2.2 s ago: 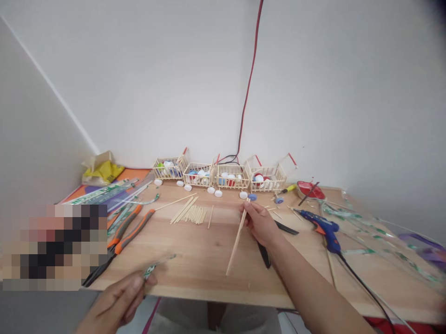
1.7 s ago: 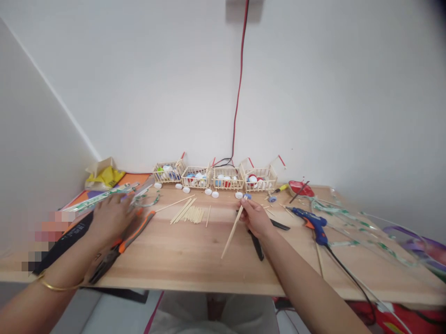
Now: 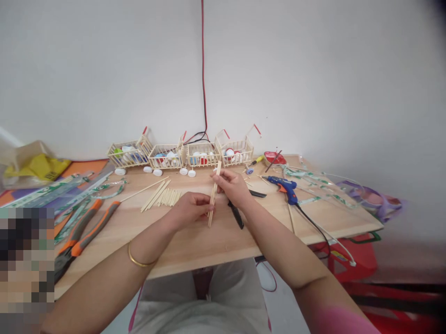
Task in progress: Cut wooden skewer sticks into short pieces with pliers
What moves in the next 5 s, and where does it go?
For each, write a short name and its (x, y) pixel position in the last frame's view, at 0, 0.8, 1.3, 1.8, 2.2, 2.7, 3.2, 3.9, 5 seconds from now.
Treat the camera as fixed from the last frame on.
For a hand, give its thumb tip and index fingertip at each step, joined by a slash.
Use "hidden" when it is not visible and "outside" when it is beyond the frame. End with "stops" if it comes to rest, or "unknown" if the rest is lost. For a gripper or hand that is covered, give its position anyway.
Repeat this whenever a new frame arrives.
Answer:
pair of long wooden sticks: (214, 193) (211, 186) (216, 180) (210, 185) (201, 189) (201, 193) (196, 193) (193, 204) (195, 200)
short wooden stick: (211, 204) hidden hidden hidden hidden hidden hidden (194, 218) (192, 218)
left hand: (217, 207)/(216, 209) (208, 208)/(209, 210) (209, 209)/(210, 207) (207, 209)/(204, 212) (199, 215)/(195, 216) (194, 220)/(193, 223) (190, 226)/(194, 226) (185, 227)/(188, 227) (188, 226)/(192, 225)
right hand: (213, 178)/(213, 181) (205, 205)/(205, 207) (205, 198)/(206, 201) (199, 193)/(202, 196) (204, 199)/(198, 197) (198, 214)/(198, 213) (195, 217)/(196, 216) (202, 213)/(193, 211) (198, 211)/(192, 213)

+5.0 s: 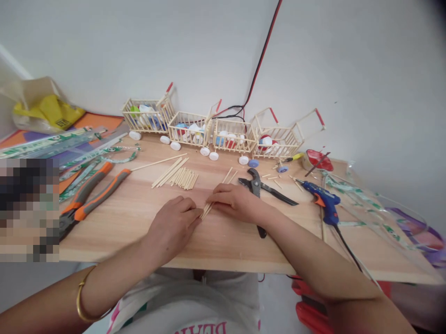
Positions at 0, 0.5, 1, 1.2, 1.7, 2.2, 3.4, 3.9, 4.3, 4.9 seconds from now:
pair of long wooden sticks: (218, 194) (219, 193) (210, 205) (210, 205) (210, 205) (210, 205) (220, 196) stops
short wooden stick: hidden hidden (193, 182) (194, 181) (197, 193) (198, 209) (205, 209) stops
left hand: (201, 218)/(204, 216) (231, 281)/(231, 279) outside (213, 278)/(211, 264) (196, 218)/(196, 221) (195, 219)/(192, 216) (198, 217)/(201, 213) stops
right hand: (215, 204)/(207, 203) (227, 186)/(222, 184) (207, 181)/(203, 183) (199, 178)/(197, 181) (203, 189)/(204, 191) (203, 202)/(206, 206) (222, 199)/(212, 198) (218, 203)/(212, 206) stops

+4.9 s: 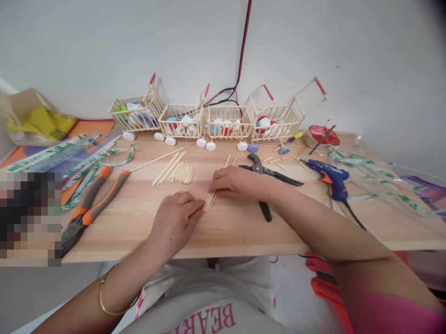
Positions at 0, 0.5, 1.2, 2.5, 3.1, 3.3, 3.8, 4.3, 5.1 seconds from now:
left hand: (201, 210)/(206, 205) (202, 209)/(206, 204) (197, 209)/(201, 201) (204, 204)/(209, 203) (204, 203)/(210, 202) (203, 203)/(210, 201) (211, 219)/(205, 230) (226, 207)/(238, 195) (201, 183)/(199, 186)
right hand: (218, 193)/(212, 196) (218, 194)/(212, 196) (256, 182)/(246, 182) (219, 194)/(217, 196) (219, 194)/(217, 196) (222, 192)/(218, 193) (216, 201)/(226, 200) (206, 213)/(197, 203) (225, 175)/(221, 176)

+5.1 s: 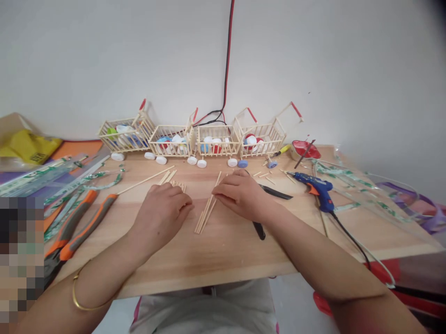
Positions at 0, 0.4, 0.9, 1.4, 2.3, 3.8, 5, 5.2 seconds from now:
left hand: (193, 205)/(191, 208) (193, 218)/(193, 223) (194, 233)/(191, 229) (198, 234)/(192, 228) (192, 223)/(197, 225) (189, 227)/(190, 228) (179, 242)/(186, 227) (112, 231)/(108, 219)
right hand: (217, 196)/(213, 196) (212, 214)/(207, 216) (213, 214)/(207, 213) (220, 208)/(213, 207) (220, 209)/(216, 210) (212, 211)/(210, 211) (212, 207)/(207, 205) (211, 206)/(207, 204)

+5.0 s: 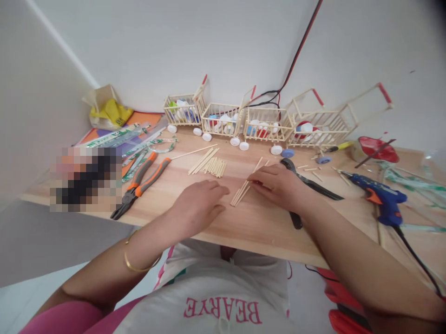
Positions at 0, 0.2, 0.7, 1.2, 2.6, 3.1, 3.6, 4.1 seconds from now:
orange-handled pliers: (137, 186) (137, 186) (145, 174) (208, 169) (286, 166) (298, 161) (332, 189) (343, 191)
left hand: (221, 204)/(226, 194) (173, 181)/(168, 172) (153, 183)/(147, 186) (245, 201)/(246, 198) (236, 147)/(234, 159) (235, 149)/(235, 152) (232, 179)/(231, 180) (230, 186)/(230, 187)
right hand: (253, 184)/(247, 181) (253, 182)/(247, 180) (256, 179)/(250, 178) (250, 206)/(249, 176) (293, 198)/(292, 193) (301, 190)/(301, 181) (345, 218)/(335, 210) (341, 206)/(353, 205)

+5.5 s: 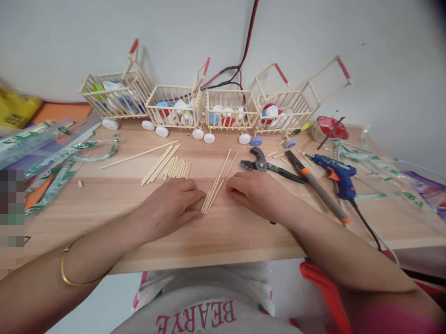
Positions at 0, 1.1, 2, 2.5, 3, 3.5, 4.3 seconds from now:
right hand: (232, 192)/(232, 195) (225, 199)/(217, 202) (223, 198)/(217, 201) (224, 198)/(217, 201) (224, 198)/(217, 201) (224, 198)/(218, 201) (323, 142)/(324, 120)

